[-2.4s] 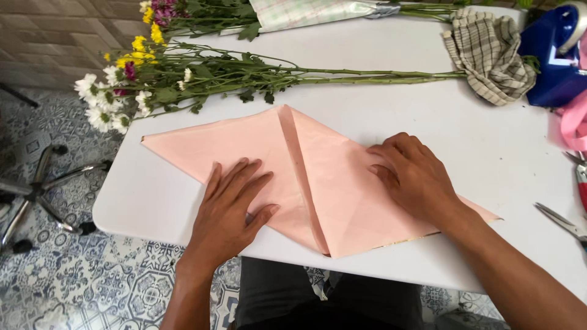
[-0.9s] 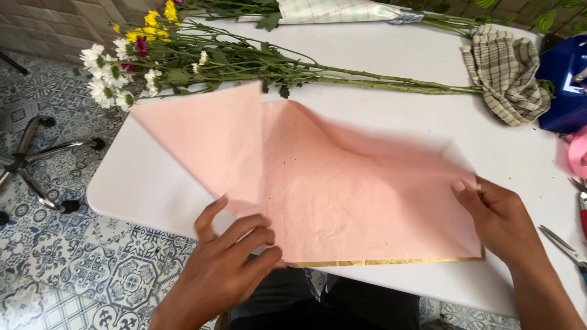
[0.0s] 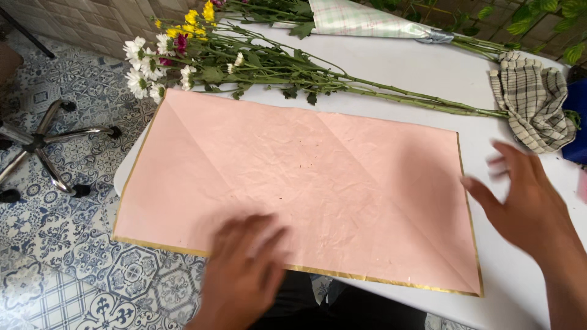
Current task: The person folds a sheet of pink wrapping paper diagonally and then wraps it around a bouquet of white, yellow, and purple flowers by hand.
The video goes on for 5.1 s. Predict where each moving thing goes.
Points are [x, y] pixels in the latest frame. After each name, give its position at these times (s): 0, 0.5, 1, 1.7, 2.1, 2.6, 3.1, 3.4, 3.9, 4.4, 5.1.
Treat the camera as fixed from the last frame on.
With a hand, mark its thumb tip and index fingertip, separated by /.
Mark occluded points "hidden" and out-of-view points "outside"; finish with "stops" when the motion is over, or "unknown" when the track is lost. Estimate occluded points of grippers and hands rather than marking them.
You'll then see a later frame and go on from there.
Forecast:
pink wrapping paper with gold edge: [298, 192] [296, 187] [307, 190] [292, 189] [305, 179] [314, 170] [325, 164] stops
bouquet of white, yellow and purple flowers: [273, 69] [275, 67] [253, 50] [235, 85] [235, 82] [230, 89] [221, 97] [224, 96] [238, 103] stops
left hand: [277, 250]/[278, 228] [333, 268]/[325, 235] [356, 268]/[341, 232] [359, 250]/[341, 210] [325, 225]/[310, 194] [339, 218]/[322, 183] [337, 221]/[330, 185] [336, 221]/[330, 185] [334, 216]/[326, 181] [343, 223]/[331, 183] [319, 276]/[321, 233]
right hand: [466, 181]/[495, 144] [386, 101]/[387, 77] [391, 80]/[390, 69] [352, 177]/[342, 151] [347, 175]/[335, 150] [341, 173]/[333, 144] [348, 165]/[334, 138] [347, 166]/[335, 138] [362, 167]/[351, 142] stops

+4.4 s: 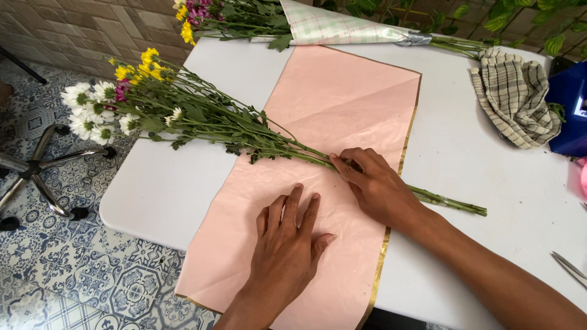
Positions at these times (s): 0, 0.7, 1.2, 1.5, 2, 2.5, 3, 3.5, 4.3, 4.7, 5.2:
left hand: [330, 236]/[315, 197] [307, 294]/[307, 250] [254, 305]/[285, 287] [247, 324]/[269, 296] [205, 291]/[222, 273] [198, 251]/[193, 238] [195, 262]/[193, 242] [226, 228]/[216, 207] [316, 250]/[316, 207] [318, 244]/[313, 200] [310, 242]/[311, 198]
right hand: [346, 176]/[330, 158] [347, 179]/[332, 157] [346, 179]/[330, 157] [344, 178]/[332, 157] [346, 179]/[331, 156] [347, 178]/[336, 149] [342, 196]/[356, 204] [339, 194]/[348, 199] [342, 191]/[351, 192] [366, 157]/[352, 164] [354, 191]/[348, 181]

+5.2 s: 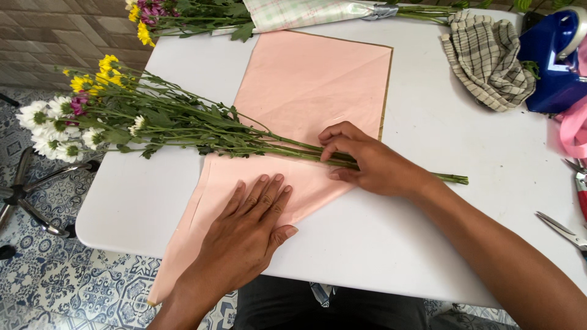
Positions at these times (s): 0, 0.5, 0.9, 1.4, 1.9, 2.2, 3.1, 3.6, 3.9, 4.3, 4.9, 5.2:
left hand: [292, 231]/[288, 187] [288, 228]/[285, 189] [287, 226]/[286, 186] [244, 227]/[248, 189] [155, 269]/[151, 247] [172, 275]/[159, 264] [154, 259]/[147, 242] [347, 233]/[332, 191] [288, 258]/[277, 220] [198, 278]/[211, 263] [114, 323]/[116, 310] [187, 286]/[187, 261]
right hand: [333, 174]/[325, 164] [334, 173]/[320, 167] [334, 184]/[312, 170] [334, 185]/[315, 169] [335, 185]/[318, 171] [335, 181]/[321, 170] stops

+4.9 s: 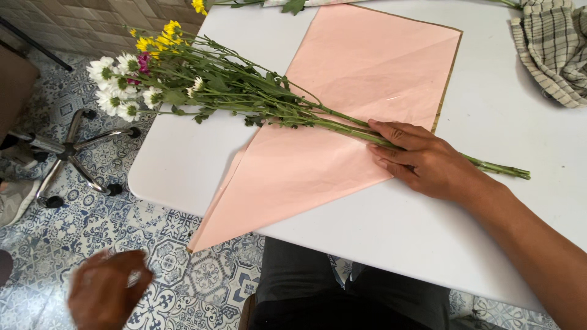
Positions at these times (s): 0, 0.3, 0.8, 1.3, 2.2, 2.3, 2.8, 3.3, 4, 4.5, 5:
pink wrapping paper with gold edge: [328, 139] [328, 139] [329, 138] [327, 139] [327, 139] [327, 139] [327, 139] [331, 137] [341, 93] [337, 93] [335, 94]
left hand: [153, 272]/[155, 261] [225, 246]/[227, 222] [362, 189]/[364, 160] [360, 191]/[362, 161] [361, 192]/[363, 161] [362, 192]/[363, 162] [343, 224]/[345, 174] [195, 199]/[229, 186] outside [299, 1]/outside [292, 13]/outside
right hand: [382, 161]/[367, 147] [382, 164]/[367, 147] [399, 153]/[377, 140] [404, 198]/[400, 176] [433, 171]/[425, 144] [431, 172]/[421, 147] [412, 194]/[396, 163] [415, 198]/[398, 160] [416, 200]/[404, 159] [417, 198]/[407, 154] [416, 196]/[411, 148]

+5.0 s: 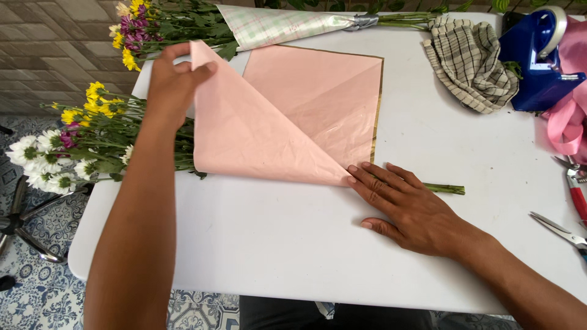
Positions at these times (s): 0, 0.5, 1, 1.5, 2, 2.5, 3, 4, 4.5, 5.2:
pink wrapping paper with gold edge: [280, 128] [275, 131] [282, 153] [288, 141] [289, 139] [293, 134] [292, 129] [283, 136] [286, 136] [286, 129]
left hand: [216, 67]/[196, 51] [203, 119]/[192, 98] [161, 241]/[194, 207] [167, 204]/[173, 191] [185, 140]/[179, 133] [255, 106]/[236, 91] [232, 89]/[210, 75] [174, 145]/[171, 134] [177, 134]/[174, 126] [318, 185]/[314, 150]
right hand: [365, 224]/[350, 178] [365, 225]/[349, 178] [368, 227]/[343, 196] [368, 228]/[343, 200] [368, 228]/[341, 202] [368, 230]/[341, 205] [369, 230]/[344, 203] [366, 230]/[352, 180] stops

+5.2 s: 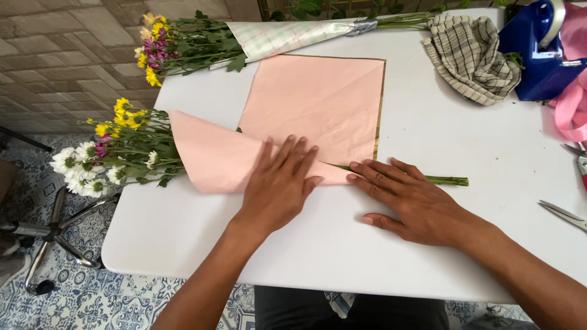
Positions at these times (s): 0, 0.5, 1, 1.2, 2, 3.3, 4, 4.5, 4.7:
pink wrapping paper with gold edge: [289, 130] [288, 132] [288, 131] [288, 126] [293, 124] stops
left hand: [318, 179]/[314, 147] [261, 158]/[249, 133] [260, 136]/[265, 122] [320, 155]/[320, 152] [299, 154]/[298, 161] [297, 149]/[299, 150] [296, 149]/[288, 144] [282, 146]/[280, 148] [265, 142]/[266, 147]

